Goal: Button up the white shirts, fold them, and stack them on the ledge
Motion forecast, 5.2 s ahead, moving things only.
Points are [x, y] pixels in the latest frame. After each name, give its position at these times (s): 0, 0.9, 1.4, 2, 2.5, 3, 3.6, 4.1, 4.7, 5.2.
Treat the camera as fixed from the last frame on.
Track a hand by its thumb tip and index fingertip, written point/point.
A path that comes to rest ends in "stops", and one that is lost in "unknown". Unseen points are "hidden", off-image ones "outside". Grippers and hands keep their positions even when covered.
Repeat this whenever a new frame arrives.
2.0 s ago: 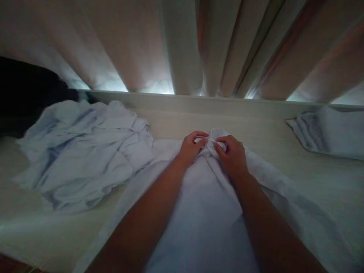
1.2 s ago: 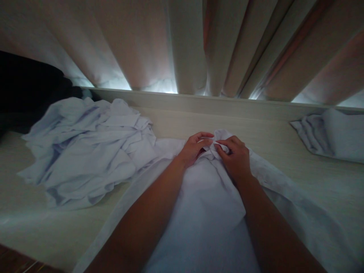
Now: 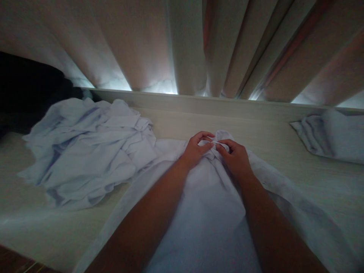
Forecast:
left hand: [214, 144]/[214, 138] [215, 142]/[214, 142] [216, 144]/[214, 144] [215, 144]/[214, 145] [215, 144]/[214, 146] [216, 146]/[214, 148] [217, 146]/[214, 147] [216, 145]/[212, 143] stops

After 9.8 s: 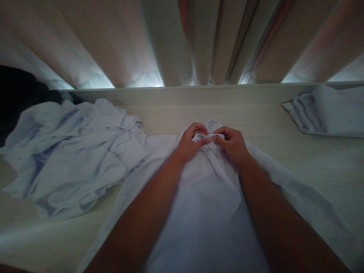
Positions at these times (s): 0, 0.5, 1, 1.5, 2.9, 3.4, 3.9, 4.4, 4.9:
white button-up shirt: [208, 196] [208, 196] [208, 196] [208, 195] outside outside outside outside outside
left hand: [213, 140]/[206, 133] [208, 135]/[207, 131] [205, 134]/[205, 132] [205, 132]/[203, 130] unknown
right hand: [212, 137]/[214, 137] [214, 138]/[215, 136] [217, 136]/[221, 130] [216, 136]/[221, 128] [274, 203]/[243, 196] [215, 228]/[212, 214] [218, 238]/[211, 226] [216, 247]/[213, 231] [214, 246]/[212, 230]

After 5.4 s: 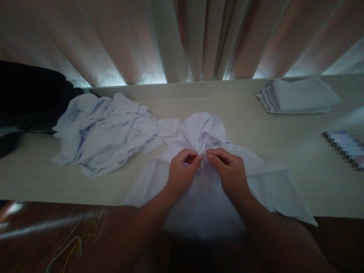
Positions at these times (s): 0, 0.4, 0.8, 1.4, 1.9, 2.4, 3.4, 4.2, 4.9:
left hand: [201, 157]/[200, 160] [199, 156]/[197, 163] [200, 157]/[198, 164] [199, 158]/[201, 164] [198, 159]/[200, 167] [202, 162]/[201, 170] [205, 168]/[207, 169] [203, 169]/[203, 171] [203, 168]/[204, 171]
right hand: [208, 156]/[205, 154] [205, 158]/[201, 154] [204, 159]/[200, 156] [201, 159]/[199, 157] [199, 161]/[197, 159] [203, 160]/[206, 157] [204, 164]/[200, 158] [204, 161]/[205, 162] [205, 165]/[205, 163]

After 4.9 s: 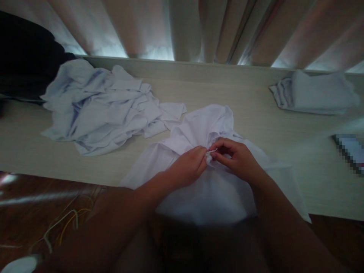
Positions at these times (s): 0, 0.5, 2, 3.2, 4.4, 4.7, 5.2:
left hand: [208, 158]/[208, 161] [208, 159]/[210, 162] [211, 156]/[204, 159] [202, 160]/[195, 144] [207, 149]/[202, 152] [208, 151]/[200, 152] [211, 154]/[200, 157]
right hand: [211, 155]/[210, 152] [211, 154]/[212, 153] [211, 153]/[210, 149] [221, 143]/[218, 143] [214, 151]/[213, 141] [212, 149]/[216, 144] [213, 154]/[213, 149]

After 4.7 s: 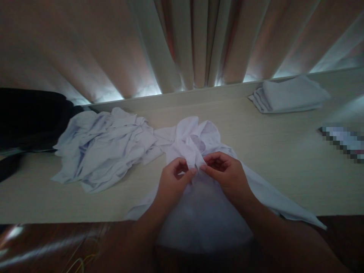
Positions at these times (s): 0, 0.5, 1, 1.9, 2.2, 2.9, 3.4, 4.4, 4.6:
left hand: [197, 170]/[190, 171] [200, 172]/[192, 176] [195, 169]/[194, 176] [194, 168]/[193, 178] [195, 169]/[193, 180] [197, 170]/[194, 181] [198, 169]/[195, 174] [196, 172]/[199, 181] [196, 173]/[197, 183]
right hand: [200, 167]/[204, 161] [202, 172]/[201, 167] [202, 170]/[203, 166] [205, 171]/[202, 166] [203, 169]/[204, 166] [201, 171]/[200, 170] [201, 172]/[200, 171] [196, 174]/[195, 175] [196, 174]/[195, 175]

